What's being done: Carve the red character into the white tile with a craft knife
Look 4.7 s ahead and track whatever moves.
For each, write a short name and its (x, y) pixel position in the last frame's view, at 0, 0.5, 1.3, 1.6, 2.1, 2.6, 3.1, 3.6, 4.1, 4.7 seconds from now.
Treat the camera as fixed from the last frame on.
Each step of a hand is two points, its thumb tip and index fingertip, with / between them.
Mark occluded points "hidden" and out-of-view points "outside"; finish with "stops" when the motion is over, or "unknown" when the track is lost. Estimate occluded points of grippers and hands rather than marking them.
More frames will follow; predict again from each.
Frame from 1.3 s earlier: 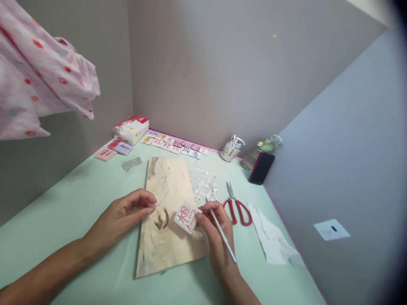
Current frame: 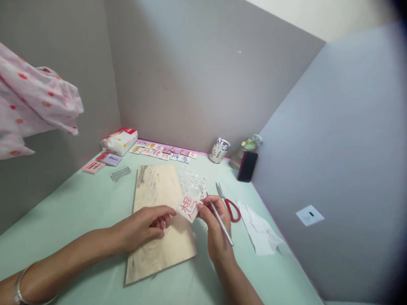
white tile with red character 想: (188, 208) (191, 207) (186, 211) (167, 216) (162, 220) stops
silver craft knife: (220, 220) (221, 220) (215, 222) (198, 225) (198, 212) (198, 222) (194, 227) (194, 229) (194, 229) (193, 236)
left hand: (162, 232)/(177, 219) (164, 231)/(175, 228) (173, 209)/(179, 191) (163, 226)/(169, 196) (157, 230)/(169, 203) (156, 225)/(167, 204) stops
right hand: (199, 203)/(204, 205) (201, 201)/(206, 204) (195, 203)/(200, 206) (176, 211)/(183, 212) (186, 201)/(174, 204) (178, 217)/(186, 220) (176, 219)/(184, 225) (176, 221)/(182, 226) (176, 221)/(182, 227) (176, 221)/(182, 231)

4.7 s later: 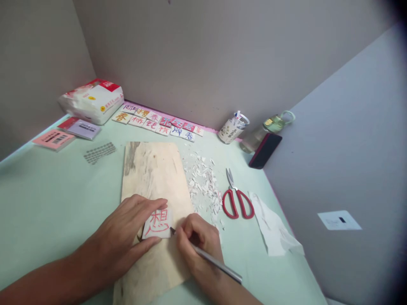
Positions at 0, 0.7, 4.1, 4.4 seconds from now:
white tile with red character 想: (157, 222) (159, 233) hidden (158, 243)
silver craft knife: (207, 256) (209, 248) hidden (196, 244)
left hand: (155, 230)/(165, 205) (163, 245)/(170, 214) unknown

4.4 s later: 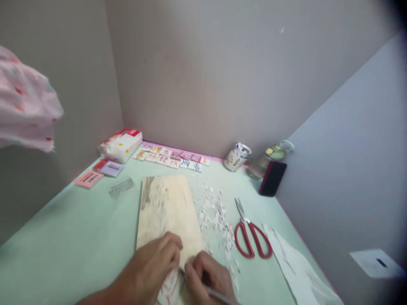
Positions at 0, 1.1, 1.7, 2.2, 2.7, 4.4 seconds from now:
silver craft knife: (209, 290) (217, 293) (216, 291) stops
clear sheet of rhinestone stickers: (121, 188) (121, 188) (121, 188) (120, 187) (123, 181) (53, 270)
left hand: (170, 257)/(176, 268) (186, 225)/(187, 225) (192, 223)/(201, 209) (118, 191)/(117, 182) (119, 179)/(119, 173) (29, 263)/(49, 259)
right hand: (188, 265)/(199, 290) (188, 266)/(199, 285) (188, 264)/(199, 284) (186, 265)/(199, 283) (186, 266)/(199, 285) (186, 264)/(199, 282)

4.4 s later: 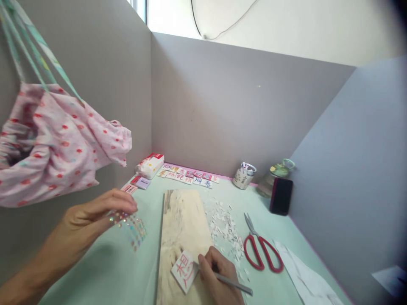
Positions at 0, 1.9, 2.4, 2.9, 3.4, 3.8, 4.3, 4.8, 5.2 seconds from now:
white tile with red character 想: (185, 271) (185, 271) (185, 271) (185, 271) (188, 274) (184, 243) (184, 243) (185, 242) (188, 242)
silver craft knife: (223, 279) (221, 278) (224, 280) (223, 278) (224, 279) (229, 280) (237, 276) (233, 269) (217, 264)
right hand: (200, 255)/(210, 273) (201, 258)/(209, 273) (201, 257)/(210, 274) (200, 256)/(209, 275) (201, 255)/(210, 274) (205, 253)/(212, 274) (208, 254)/(209, 268) (215, 245)/(207, 248) (209, 259)/(205, 238)

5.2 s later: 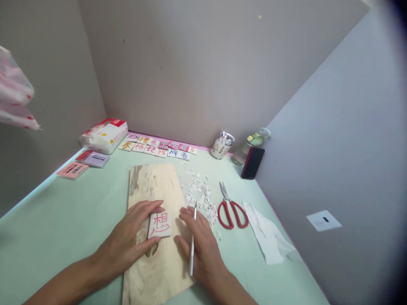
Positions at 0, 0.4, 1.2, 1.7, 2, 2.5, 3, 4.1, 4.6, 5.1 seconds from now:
white tile with red character 想: (160, 224) (163, 223) (163, 221) (161, 211) (170, 203) (171, 200) (168, 202) stops
silver craft knife: (193, 239) (189, 243) (190, 236) (183, 214) (189, 212) (189, 213) (190, 213) (204, 214) (206, 212) (205, 210)
left hand: (156, 231)/(161, 203) (157, 229)/(161, 201) (154, 230)/(159, 204) (154, 224)/(156, 197) (162, 211)/(172, 187) (166, 210)/(175, 190) (168, 209)/(175, 192) (161, 218)/(176, 199) (162, 218)/(176, 198) (167, 214)/(177, 198)
right hand: (185, 234)/(181, 216) (182, 237)/(174, 230) (180, 232)/(174, 215) (167, 216)/(166, 198) (176, 213)/(178, 193) (177, 213)/(176, 198) (178, 211)/(175, 204) (189, 206)/(185, 206) (192, 202)/(189, 201) (192, 200)/(188, 202)

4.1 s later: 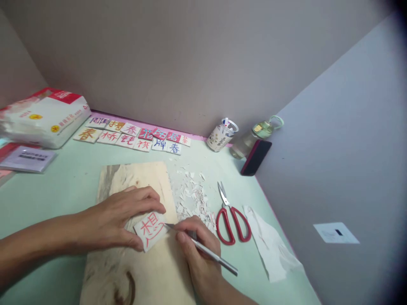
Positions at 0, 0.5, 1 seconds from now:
right hand: (180, 232)/(174, 234) (185, 225)/(180, 225) (184, 223)/(179, 225)

